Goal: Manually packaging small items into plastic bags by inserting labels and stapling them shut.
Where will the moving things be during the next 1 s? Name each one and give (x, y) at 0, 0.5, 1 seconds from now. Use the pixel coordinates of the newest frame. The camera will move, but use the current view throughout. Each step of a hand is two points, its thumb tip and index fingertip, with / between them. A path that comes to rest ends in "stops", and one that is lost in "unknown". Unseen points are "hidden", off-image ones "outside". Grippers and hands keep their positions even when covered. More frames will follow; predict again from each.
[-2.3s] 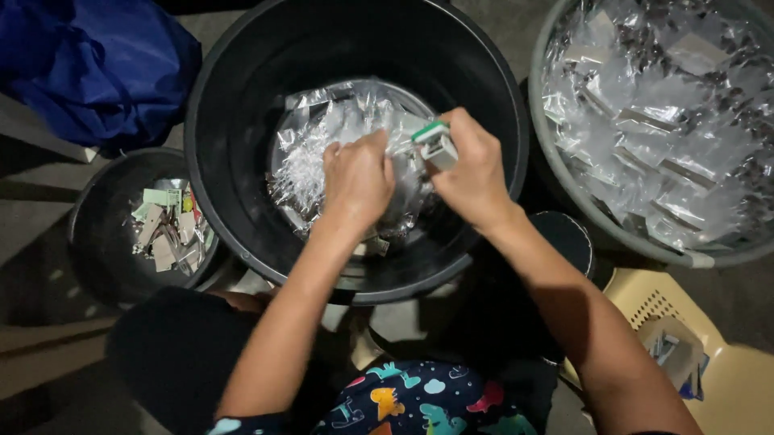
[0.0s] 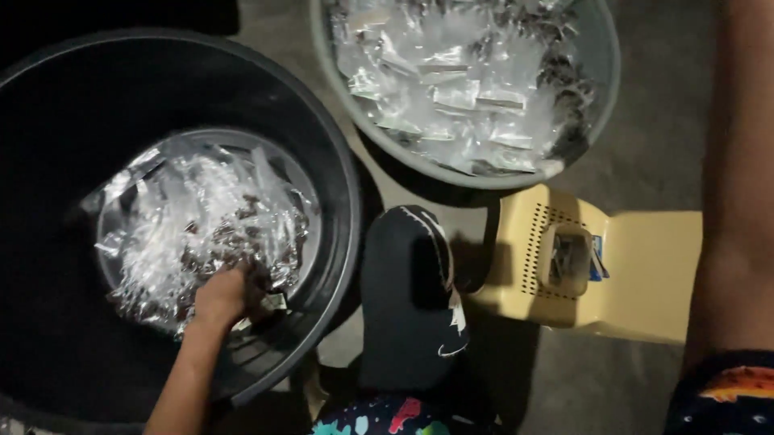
green and white stapler: hidden (576, 110) (423, 77)
left hand: (247, 288)/(245, 286) (271, 310)/(245, 284) (126, 224)/(149, 237)

